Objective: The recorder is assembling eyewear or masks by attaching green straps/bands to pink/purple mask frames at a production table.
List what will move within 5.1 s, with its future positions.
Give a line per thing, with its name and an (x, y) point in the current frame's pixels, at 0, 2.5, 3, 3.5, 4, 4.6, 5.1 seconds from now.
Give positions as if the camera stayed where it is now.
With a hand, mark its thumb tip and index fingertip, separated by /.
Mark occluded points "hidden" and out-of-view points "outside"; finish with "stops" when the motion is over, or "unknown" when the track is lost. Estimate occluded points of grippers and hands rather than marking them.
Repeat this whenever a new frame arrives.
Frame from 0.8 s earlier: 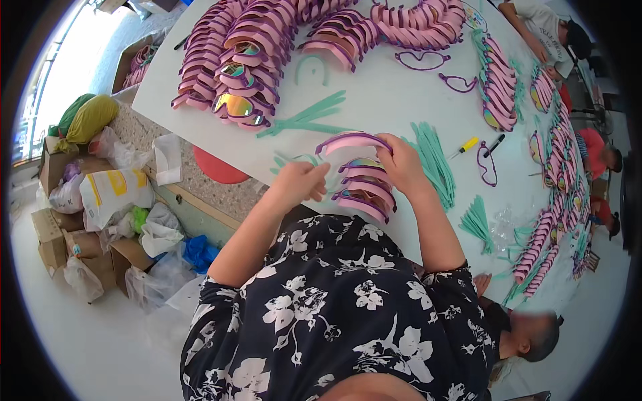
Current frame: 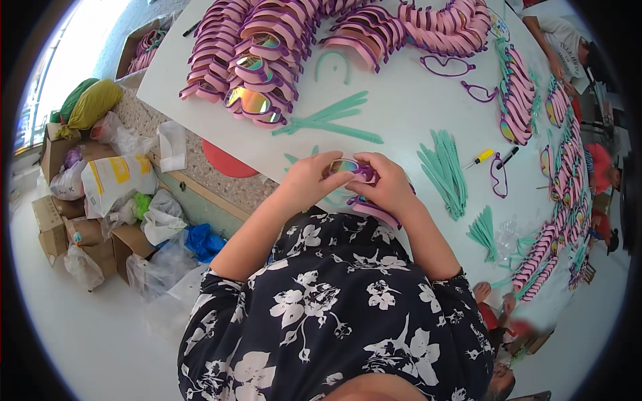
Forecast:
pink and purple goggles: (351, 170) (388, 179) stops
pink and purple goggles: (351, 47) (361, 74) (359, 94) (308, 203) (283, 205) (296, 201) (311, 194)
green rubber strap: hidden hidden hidden hidden (318, 126) (330, 127) (356, 158)
left hand: (345, 175)/(339, 156) outside outside (277, 173)/(314, 170) (262, 178)/(273, 174) (280, 170)/(292, 167) (294, 162)/(315, 158)
right hand: (353, 180)/(358, 157) (376, 89)/(383, 88) (377, 114)/(384, 106) (322, 192)/(321, 183) (342, 149)/(341, 140) (360, 139)/(357, 130) (358, 182)/(346, 166)

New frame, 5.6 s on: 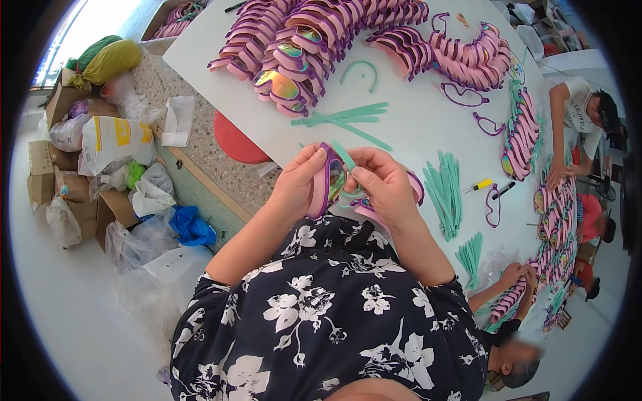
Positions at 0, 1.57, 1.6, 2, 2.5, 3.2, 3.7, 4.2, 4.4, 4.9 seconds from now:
pink and purple goggles: (327, 180) (328, 186) (327, 186) (324, 191) (326, 199) (331, 203) (328, 204) (333, 185) (337, 191) (330, 216)
green rubber strap: (345, 158) (354, 176) (353, 176) (340, 185) (347, 186) (357, 189) (358, 195) (359, 201) (345, 201) (338, 232)
left hand: (318, 150)/(334, 151) (331, 157)/(343, 159) (331, 158)/(343, 160) (330, 167)/(336, 169) (332, 175)/(337, 175) (335, 182)/(335, 178) (333, 180)/(332, 177) (341, 185)/(340, 178) (342, 196)/(345, 188) (340, 217)/(336, 204)
right hand: (357, 168)/(352, 159) (348, 173)/(350, 164) (348, 173)/(350, 164) (346, 178)/(346, 167) (345, 179)/(350, 174) (347, 181)/(350, 176) (345, 180)/(346, 176) (346, 186)/(348, 176) (358, 185)/(354, 178) (349, 201)/(344, 200)

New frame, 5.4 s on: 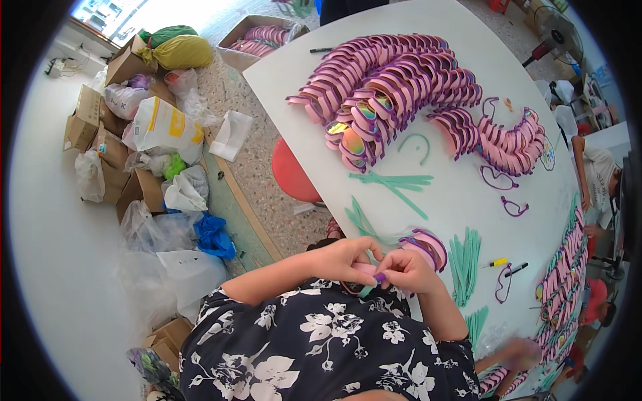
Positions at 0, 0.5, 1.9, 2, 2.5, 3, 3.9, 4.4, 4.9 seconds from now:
pink and purple goggles: (364, 275) (373, 268) (360, 276) (359, 275) (354, 262) (367, 263) (373, 239) (410, 257) (448, 232)
green rubber strap: (366, 290) (368, 269) (404, 229) (402, 228) (357, 253) (364, 229) (358, 200) (344, 261) hidden
left hand: (372, 281)/(376, 259) (371, 274)/(373, 271) (363, 279)/(368, 273) (363, 278)/(368, 271) (359, 263)/(365, 258) (368, 258)/(370, 253) (335, 207)/(341, 215) (380, 246)/(389, 228) (422, 219)/(422, 217)
right hand: (383, 271)/(379, 271) (381, 244)/(381, 242) (452, 185)/(439, 191) (448, 183)/(436, 189) (357, 220)/(349, 226) (357, 187)/(361, 198) (375, 259)/(385, 237) (406, 267)/(412, 248) (452, 257)/(455, 253)

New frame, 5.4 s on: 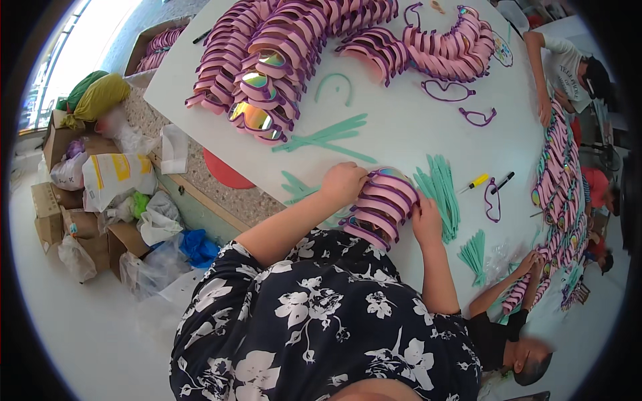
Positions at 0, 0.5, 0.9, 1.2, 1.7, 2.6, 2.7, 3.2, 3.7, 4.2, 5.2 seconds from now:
pink and purple goggles: (365, 54) (366, 50) (366, 69) (349, 119) (301, 243) (289, 226) (292, 227) (297, 228) (295, 221) (300, 221) (305, 235)
green rubber strap: (341, 149) (341, 149) (341, 149) (341, 149) (341, 149) (323, 205) (325, 206) (336, 202) (312, 205) (313, 211) (316, 223)
left hand: (363, 181)/(363, 176) (355, 188)/(361, 179) (337, 177)/(337, 169) (289, 147)/(312, 153) (290, 208)/(316, 203) (293, 196)/(310, 198) (295, 197)/(312, 199) (288, 190)/(308, 190) (285, 191)/(300, 185) (304, 190)/(314, 191) (310, 207)/(316, 210)
right hand: (418, 207)/(418, 195) (387, 84)/(393, 83) (385, 95)/(391, 96) (374, 142)/(376, 134) (317, 181)/(308, 173) (326, 210)/(322, 199) (329, 210)/(325, 198) (350, 192)/(349, 176) (315, 209)/(312, 195) (321, 204)/(318, 197) (322, 212)/(321, 207)

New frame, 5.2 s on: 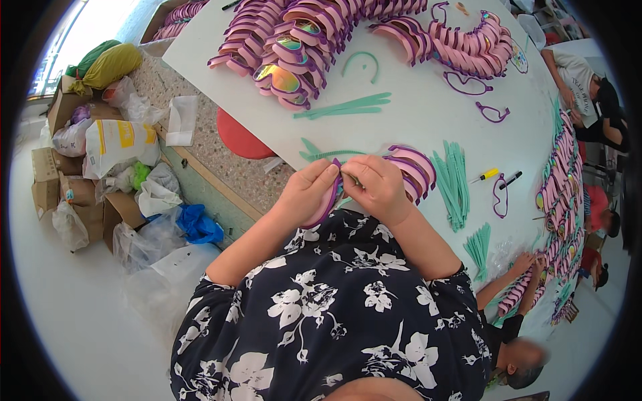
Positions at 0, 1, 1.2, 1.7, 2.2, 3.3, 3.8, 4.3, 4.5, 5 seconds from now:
pink and purple goggles: (327, 195) (332, 198) (336, 198) (338, 201) (341, 202) (338, 190) (338, 187) (339, 187) (340, 187) (340, 181)
green rubber strap: (341, 182) (348, 176) (364, 185) (359, 180) (360, 180) (360, 190) (361, 188) (357, 188) (361, 190) (363, 202)
left hand: (333, 170)/(337, 176) (335, 175)/(334, 179) (337, 176)/(336, 178) (341, 180)/(335, 184) (347, 187)/(342, 186) (341, 194)/(341, 181) (343, 195)/(339, 179) (341, 195)/(341, 179) (345, 196)/(344, 182) (348, 184)/(340, 189)
right hand: (346, 175)/(348, 168) (350, 179)/(351, 171) (352, 178)/(354, 172) (351, 181)/(353, 174) (352, 179)/(356, 173) (348, 184)/(352, 178) stops

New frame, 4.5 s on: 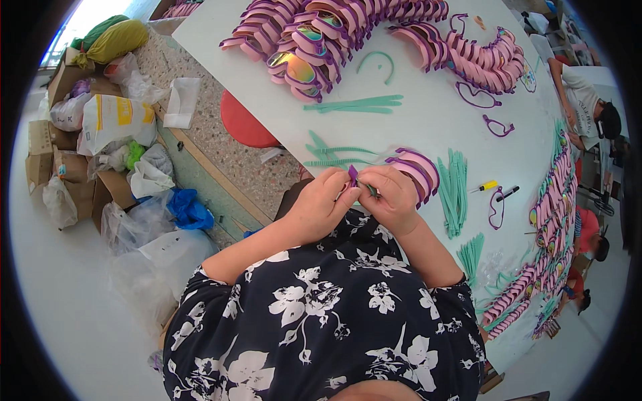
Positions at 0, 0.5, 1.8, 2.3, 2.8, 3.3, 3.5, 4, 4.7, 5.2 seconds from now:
pink and purple goggles: (349, 183) (349, 177) (357, 225) (342, 214) (330, 233) (327, 222) (328, 216) (337, 209) (429, 132) (417, 149)
green rubber strap: (370, 188) (372, 201) (366, 230) (353, 214) (402, 170) (342, 183) (338, 202) (342, 164) hidden hidden
left hand: (353, 193)/(353, 179) (357, 181)/(348, 186) (360, 237)/(357, 230) (353, 220)/(350, 213) (338, 252)/(337, 234) (335, 219)/(336, 216) (333, 214)/(334, 211) (340, 194)/(343, 193) (398, 121)/(400, 129) (379, 137)/(380, 126)
right hand: (361, 184)/(365, 177) (362, 183)/(366, 173) (384, 196)/(390, 197) (367, 173)/(362, 196) (456, 115)/(442, 121) (369, 140)/(374, 131) (325, 169)/(320, 184) (336, 119)/(340, 128) (445, 154)/(449, 142) (437, 174)/(438, 165)

